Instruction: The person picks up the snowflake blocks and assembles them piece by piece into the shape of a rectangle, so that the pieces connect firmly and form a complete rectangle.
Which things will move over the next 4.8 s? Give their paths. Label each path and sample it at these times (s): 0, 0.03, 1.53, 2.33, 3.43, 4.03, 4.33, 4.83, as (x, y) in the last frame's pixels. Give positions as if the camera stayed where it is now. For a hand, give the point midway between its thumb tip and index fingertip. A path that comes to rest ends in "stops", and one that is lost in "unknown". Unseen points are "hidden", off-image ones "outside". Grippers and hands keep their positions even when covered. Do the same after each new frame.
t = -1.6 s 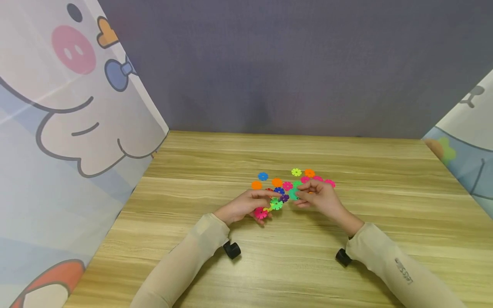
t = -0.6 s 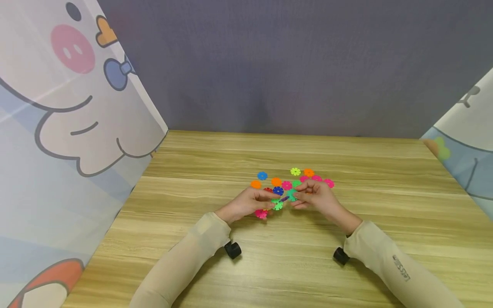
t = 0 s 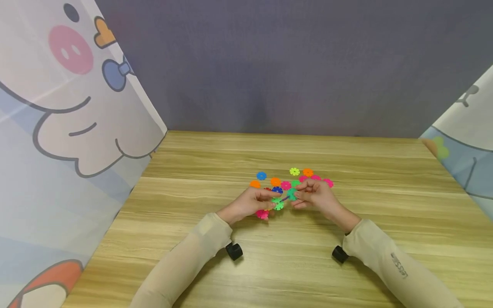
multicolored snowflake block chain: (277, 206) (277, 206) (277, 209) (275, 210) (271, 211) stops
teal snowflake block: (292, 194) (292, 194) (289, 194) (285, 195) (282, 196) stops
right hand: (296, 197) (296, 197) (292, 195) (290, 194) (308, 191) (314, 194) (313, 195) (312, 200)

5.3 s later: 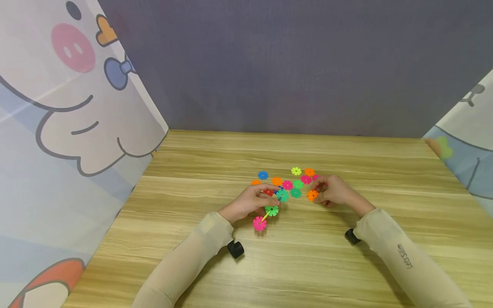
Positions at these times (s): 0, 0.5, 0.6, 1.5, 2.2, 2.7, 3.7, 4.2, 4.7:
orange snowflake block: (313, 195) (313, 196) (313, 196) (304, 193) (294, 192) (293, 193) (291, 190) (291, 191) (286, 186)
right hand: (315, 199) (317, 199) (317, 198) (308, 193) (300, 192) (298, 193) (296, 190) (296, 191) (307, 186)

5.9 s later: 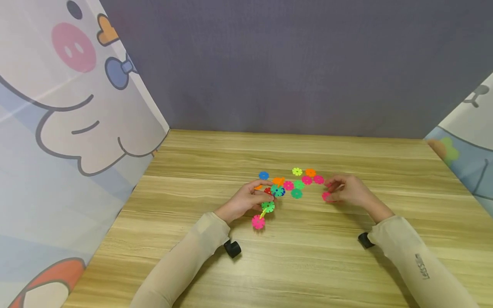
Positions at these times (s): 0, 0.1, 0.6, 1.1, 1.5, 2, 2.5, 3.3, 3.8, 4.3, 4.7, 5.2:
teal snowflake block: (277, 191) (276, 191) (276, 191) (275, 192) (277, 193) (277, 193) (279, 194) (282, 198) (282, 201) (282, 203) stops
orange snowflake block: (280, 183) (280, 183) (280, 183) (280, 184) (281, 185) (281, 185) (283, 186) (288, 193) (289, 194) (289, 197) (288, 198) (290, 201)
pink snowflake block: (327, 196) (327, 196) (328, 197) (329, 196) (328, 196) (320, 194) (312, 190) (302, 190) (298, 190) (297, 193) stops
left hand: (273, 194) (273, 194) (273, 193) (274, 193) (275, 194) (275, 195) (276, 197) (280, 200) (280, 202) (280, 204) (280, 206) (282, 208)
right hand: (329, 195) (329, 196) (329, 201) (331, 201) (330, 199) (325, 193) (318, 189) (307, 190) (304, 189) (302, 193) (299, 194) (300, 197)

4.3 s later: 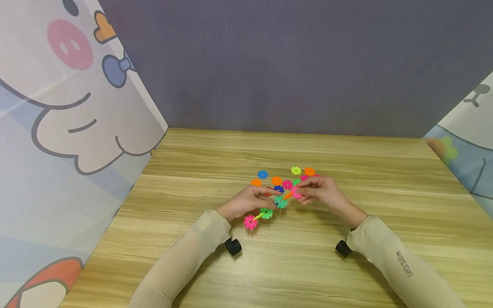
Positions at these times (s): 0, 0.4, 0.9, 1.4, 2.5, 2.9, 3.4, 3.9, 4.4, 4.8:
teal snowflake block: (281, 202) (280, 203) (282, 204) (283, 203) (282, 200) (278, 198) (276, 197) stops
orange snowflake block: (288, 196) (287, 197) (289, 200) (290, 197) (287, 193) (283, 191) (280, 189) (275, 188) stops
pink snowflake block: (296, 192) (294, 194) (296, 196) (297, 194) (292, 186) (289, 183) (284, 182) (279, 180) stops
left hand: (278, 203) (279, 205) (281, 207) (282, 204) (284, 203) (280, 202) (276, 200) (275, 196) (274, 191) (274, 191)
right hand: (301, 192) (298, 194) (299, 196) (301, 193) (304, 183) (314, 180) (327, 175) (332, 180) (332, 183) (333, 187)

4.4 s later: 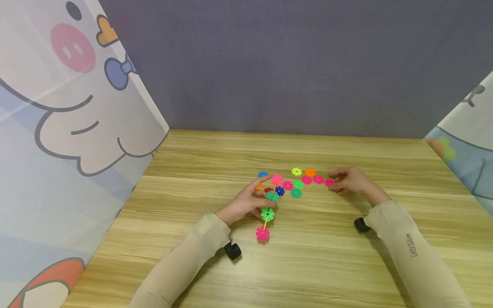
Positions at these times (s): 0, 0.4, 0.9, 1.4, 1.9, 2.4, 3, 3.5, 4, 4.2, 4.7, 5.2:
multicolored snowflake block chain: (267, 214) (269, 215) (270, 215) (271, 214) (270, 215) (271, 215) (273, 214) (275, 214) (277, 213) (277, 214) (278, 215) (274, 215)
magenta snowflake block: (329, 183) (329, 183) (332, 184) (325, 186) (311, 184) (301, 187) (291, 184) (290, 182) (288, 183) (288, 183) (287, 183) (283, 182)
right hand: (332, 183) (333, 187) (333, 187) (330, 186) (317, 186) (305, 189) (297, 186) (295, 185) (293, 185) (294, 187) (292, 187) (300, 180)

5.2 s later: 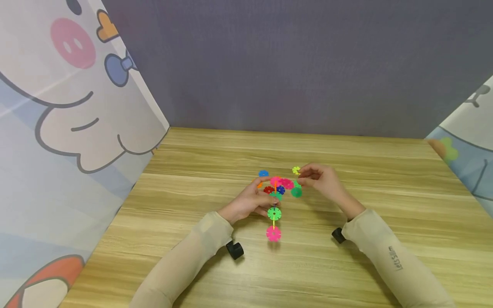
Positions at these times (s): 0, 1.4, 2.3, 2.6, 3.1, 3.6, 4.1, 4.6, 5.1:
magenta snowflake block: (318, 179) (318, 179) (319, 179) (319, 181) (309, 182) (300, 185) (292, 184) stops
right hand: (301, 179) (322, 178) (323, 183) (324, 181) (314, 182) (303, 186) (298, 185) stops

